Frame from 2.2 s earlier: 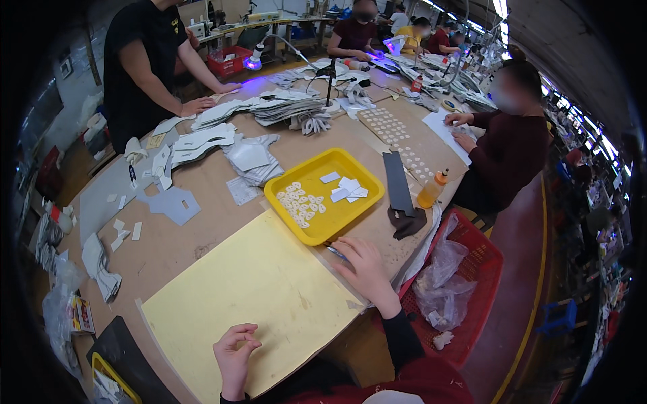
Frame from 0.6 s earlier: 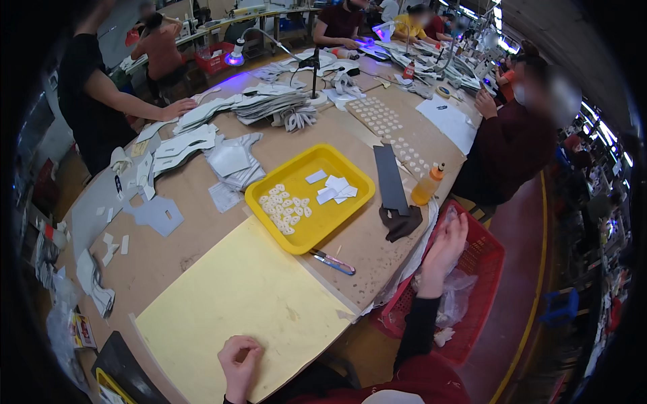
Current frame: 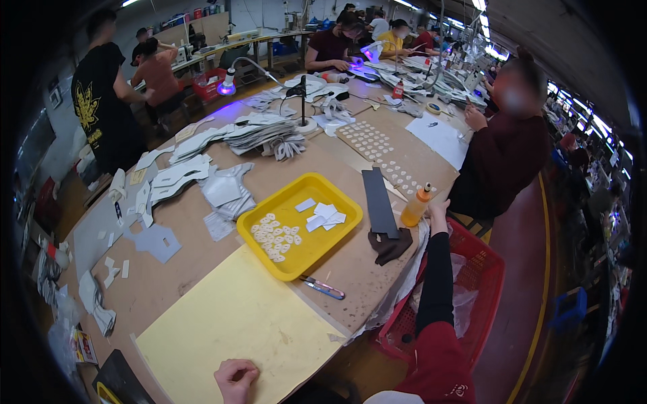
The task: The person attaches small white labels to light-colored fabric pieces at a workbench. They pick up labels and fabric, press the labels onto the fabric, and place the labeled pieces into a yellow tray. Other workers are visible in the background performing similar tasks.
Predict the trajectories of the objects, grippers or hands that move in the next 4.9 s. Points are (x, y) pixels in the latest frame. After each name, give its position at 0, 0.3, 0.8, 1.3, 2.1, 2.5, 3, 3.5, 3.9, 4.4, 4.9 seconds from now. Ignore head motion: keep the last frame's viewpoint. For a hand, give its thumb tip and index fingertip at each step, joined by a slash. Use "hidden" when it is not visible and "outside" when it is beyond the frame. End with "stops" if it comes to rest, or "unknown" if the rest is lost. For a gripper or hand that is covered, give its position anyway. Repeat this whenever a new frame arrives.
brown cardboard sheet with white labels: (414, 170) (420, 169) (425, 169) (423, 155) (426, 153) (420, 157) (419, 156) (416, 161) (422, 159) (468, 121) (285, 186)
left hand: (252, 371)/(250, 369) (252, 372)/(251, 371) (251, 373)/(249, 370) (255, 365)/(252, 364) (259, 363)/(257, 363) (260, 364)/(258, 364) (261, 365)/(259, 365) (261, 366)/(259, 365) (263, 365)/(260, 364) (264, 363)/(262, 364) (231, 359)/(236, 336)
right hand: (422, 201)/(447, 199) (430, 205)/(433, 202) (443, 201)/(442, 199) (452, 166)/(452, 163) (448, 149)/(448, 148) (443, 155)/(441, 155) (445, 149)/(443, 150) (443, 154)/(443, 156) (445, 150)/(444, 152) (488, 134)/(487, 132) (347, 296)/(342, 269)

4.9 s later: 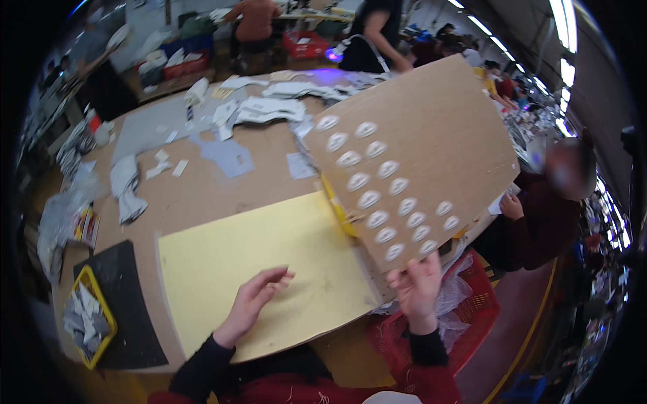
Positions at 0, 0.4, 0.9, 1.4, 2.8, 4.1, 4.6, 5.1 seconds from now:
brown cardboard sheet with white labels: (409, 157) (283, 238) (260, 264) (256, 269) (255, 261) stops
left hand: (275, 286)/(284, 267) (210, 259)/(229, 249) (184, 274)/(183, 261) (207, 318)/(202, 310) (253, 304)/(252, 295) (253, 315)/(254, 310) stops
right hand: (412, 260)/(412, 239) (313, 313)/(312, 315) (270, 298)/(269, 286) (269, 302)/(268, 295) (268, 323)/(264, 312) (270, 320)/(264, 311) (270, 319)/(265, 311) (271, 320)/(267, 316)

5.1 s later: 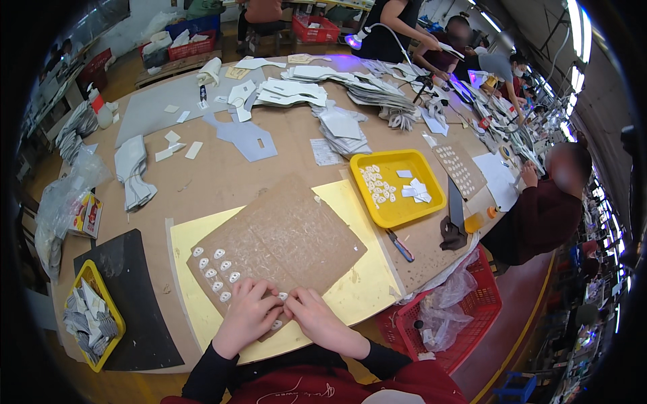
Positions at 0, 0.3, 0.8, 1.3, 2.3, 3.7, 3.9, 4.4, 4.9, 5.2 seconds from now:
small white label: hidden hidden hidden (310, 292) (278, 282) hidden hidden hidden hidden hidden
left hand: (278, 312)/(278, 305) (276, 305)/(278, 300) (281, 312)/(280, 306) (285, 311)/(282, 307) (246, 268)/(275, 261) (267, 297)/(264, 273) (266, 297)/(265, 274) (265, 298)/(265, 275) (264, 298)/(264, 275) (254, 299)/(254, 270)
right hand: (295, 313)/(291, 309) (296, 317)/(288, 312) (296, 310)/(293, 305) (311, 296)/(319, 293) (287, 288)/(278, 275) (283, 303)/(270, 285) (286, 307)/(269, 288) (286, 302)/(272, 287) (313, 294)/(311, 289) (459, 257)/(464, 253)

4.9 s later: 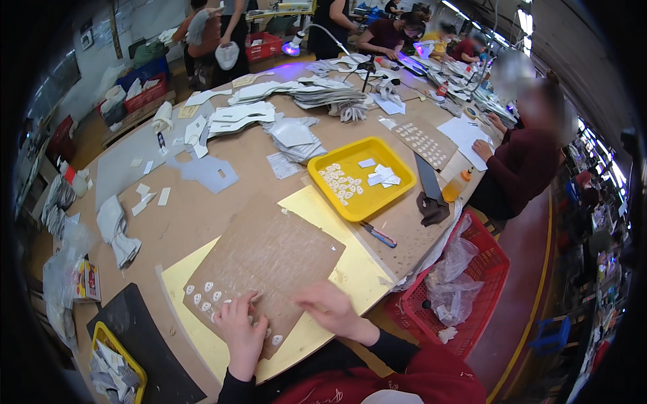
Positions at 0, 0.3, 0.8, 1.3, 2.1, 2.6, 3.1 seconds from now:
left hand: (262, 318)/(255, 296) (254, 321)/(245, 294) (267, 318)/(277, 290) (277, 323)/(281, 293) (325, 327)/(334, 321) (336, 322)/(345, 318) (350, 320)/(356, 312)
right hand: (303, 304)/(298, 299) (442, 229)/(446, 224) (457, 193)/(460, 188) (459, 188)/(458, 193) (349, 288)/(342, 277) (338, 302)/(330, 291) (339, 295)/(338, 288)

